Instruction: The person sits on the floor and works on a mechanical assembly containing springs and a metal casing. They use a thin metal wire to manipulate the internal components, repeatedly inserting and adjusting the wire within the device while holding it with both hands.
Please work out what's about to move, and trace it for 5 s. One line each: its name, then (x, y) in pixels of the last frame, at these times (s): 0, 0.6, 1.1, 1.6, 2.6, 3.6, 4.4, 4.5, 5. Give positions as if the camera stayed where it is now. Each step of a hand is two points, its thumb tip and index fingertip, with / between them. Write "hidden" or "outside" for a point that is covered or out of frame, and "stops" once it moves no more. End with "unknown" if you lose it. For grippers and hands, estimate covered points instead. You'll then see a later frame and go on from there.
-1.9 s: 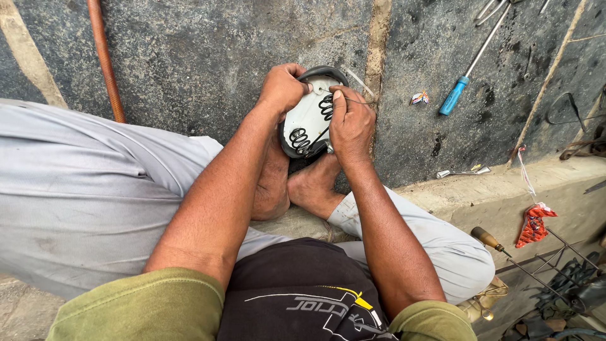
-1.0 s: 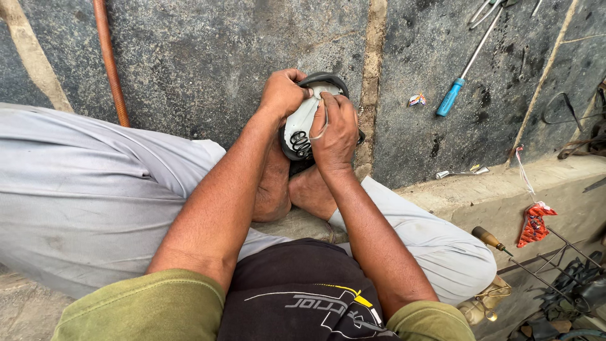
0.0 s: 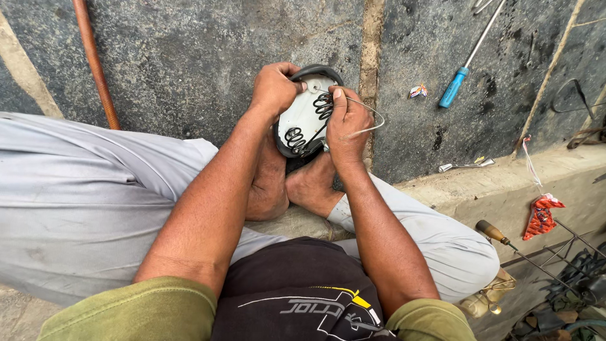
black bicycle saddle with springs: (307, 112) (301, 109) (299, 109) (307, 111) (307, 99) (291, 91) (300, 89) (305, 83) (298, 79)
thin bent metal wire: (371, 109) (281, 142) (311, 115) (379, 105) (390, 80) stops
left hand: (306, 87)/(303, 76) (305, 85)/(301, 78) (306, 86)/(304, 78) (306, 83)/(303, 77) (291, 79)/(292, 68) (286, 61)/(290, 47) (292, 59)/(293, 42) (291, 58)/(296, 36) (280, 60)/(279, 37)
right hand: (341, 91)/(334, 89) (308, 111)/(311, 91) (312, 106)/(314, 93) (368, 95)/(358, 85) (317, 101)/(332, 69) (302, 105)/(323, 72) (306, 100)/(328, 71) (308, 95)/(332, 67) (306, 103)/(322, 77)

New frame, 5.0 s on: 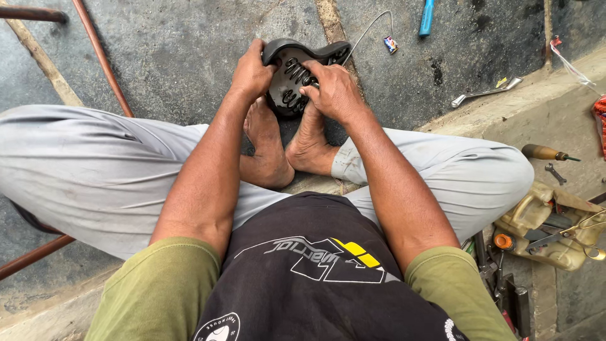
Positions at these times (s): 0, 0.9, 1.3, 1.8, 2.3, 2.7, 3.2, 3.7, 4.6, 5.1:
black bicycle saddle with springs: (292, 78) (291, 84) (292, 94) (288, 95) stops
left hand: (274, 69)/(267, 51) (286, 60)/(278, 50) (289, 65)/(277, 55) (285, 72)/(272, 60) (268, 69)/(265, 61) (275, 72)/(277, 54) (279, 73)/(276, 59) (279, 70)/(273, 60) (284, 70)/(278, 60) (272, 67)/(277, 58)
right hand: (303, 95)/(308, 66) (295, 77)/(301, 59) (306, 88)/(308, 77) (300, 80)/(301, 81) (298, 73)/(300, 78) (301, 85)/(305, 79) (299, 95)/(305, 81) (300, 95)/(307, 81) (301, 96)/(308, 83) (301, 100)/(303, 92)

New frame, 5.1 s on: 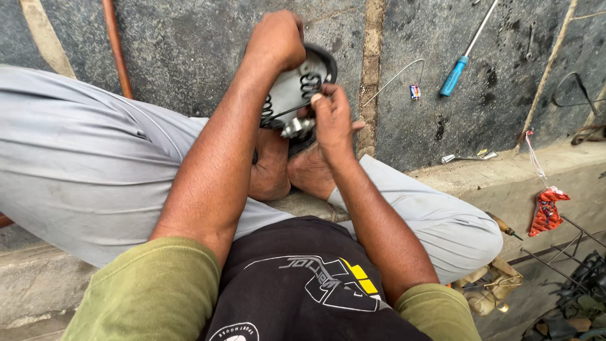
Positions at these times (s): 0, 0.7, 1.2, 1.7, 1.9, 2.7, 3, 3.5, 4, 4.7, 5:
black bicycle saddle with springs: (297, 91) (279, 91) (293, 98) (295, 96) (295, 96) (295, 94) (297, 93) (302, 93) (289, 97) stops
left hand: (289, 53)/(297, 45) (305, 88)/(300, 73) (319, 123)/(303, 88) (314, 109)/(301, 86) (314, 108)/(301, 85) (315, 107)/(303, 81) (318, 99)/(304, 80) (312, 75)/(310, 60) (292, 78)/(300, 58) (292, 81)/(308, 66) (300, 80)/(308, 64)
right hand: (315, 100)/(317, 92) (311, 99)/(309, 94) (319, 79)/(317, 68) (316, 78)/(313, 66) (315, 79)/(311, 67) (308, 75)/(304, 68) (307, 73)/(302, 68) (315, 76)/(312, 69) (314, 77)/(313, 73) stops

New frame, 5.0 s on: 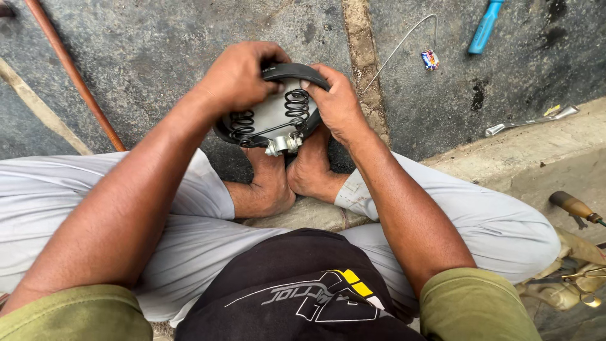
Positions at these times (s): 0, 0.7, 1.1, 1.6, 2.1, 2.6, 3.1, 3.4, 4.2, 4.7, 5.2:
black bicycle saddle with springs: (271, 108) (277, 107) (281, 104) (278, 102) (279, 104) (283, 107) (274, 102) (286, 116) stops
left hand: (276, 88)/(283, 67) (283, 75)/(282, 63) (274, 72)/(273, 64) (273, 68)/(267, 62) (276, 65)/(268, 56) (272, 71)/(269, 63) (302, 119)/(297, 80) (319, 131)/(300, 91) (288, 126)/(286, 85) (290, 131)/(287, 84) (292, 134)/(285, 87)
right hand: (298, 83)/(295, 76) (302, 82)/(297, 75) (303, 83)/(300, 76) (300, 81)/(299, 54) (307, 83)/(299, 60) (309, 94)/(299, 69) (306, 93)/(301, 71) (304, 95)/(303, 73) (310, 95)/(308, 76) (311, 102)/(306, 83) (308, 100)/(304, 79)

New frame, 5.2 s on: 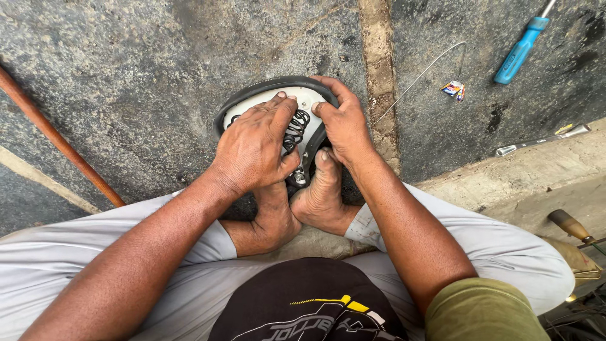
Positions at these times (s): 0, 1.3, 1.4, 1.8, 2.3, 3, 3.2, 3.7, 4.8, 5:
black bicycle saddle with springs: (289, 123) (297, 125) (298, 120) (300, 115) (304, 113) (297, 109) (295, 111) (293, 114) (290, 120) (291, 119)
thin bent metal wire: (426, 68) (431, 22) (430, 15) (472, 63) (424, 102) (410, 96) (413, 111) (415, 12) outside outside
left hand: (294, 150)/(290, 99) (303, 150)/(296, 97) (303, 147)/(297, 94) (306, 141)/(297, 90) (310, 136)/(303, 88) (310, 135)/(298, 88) (306, 137)/(294, 90) (301, 143)/(291, 95) (298, 146)/(297, 94) (300, 145)/(296, 94)
right hand: (314, 106)/(311, 79) (374, 86)/(384, 92) (375, 88)/(384, 92) (351, 92)/(356, 89) (325, 102)/(324, 95) (327, 102)/(328, 96) (318, 101)/(317, 94) (336, 62)/(344, 72) (311, 105)/(303, 79) (306, 98)/(299, 75)

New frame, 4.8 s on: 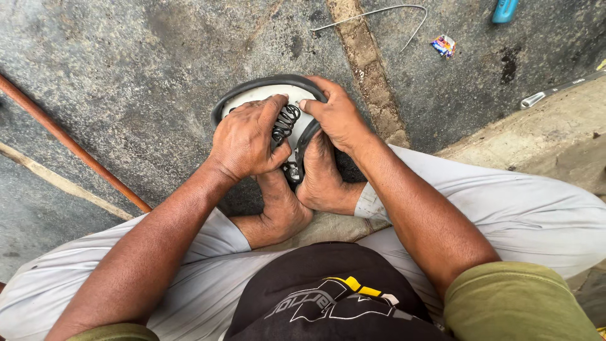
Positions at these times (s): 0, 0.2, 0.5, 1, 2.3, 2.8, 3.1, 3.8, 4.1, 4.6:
black bicycle saddle with springs: (280, 119) (281, 118) (281, 122) (266, 123) (257, 101) (258, 103) (263, 96) (267, 94) (268, 95) (274, 91)
left hand: (285, 143)/(282, 95) (286, 142)/(281, 95) (286, 132)/(278, 99) (263, 100)/(262, 79) (244, 75)/(257, 58) (242, 80)/(256, 58) (250, 70)/(258, 57) (256, 66)/(261, 54) (261, 67)/(261, 54) (262, 50)/(261, 44)
right hand: (303, 106)/(298, 82) (298, 99)/(294, 78) (299, 102)/(290, 82) (287, 106)/(283, 79) (287, 101)/(281, 76) (288, 99)/(286, 69) (290, 92)/(285, 66) (299, 86)/(292, 57) (299, 86)/(290, 59) (301, 81)/(293, 50)

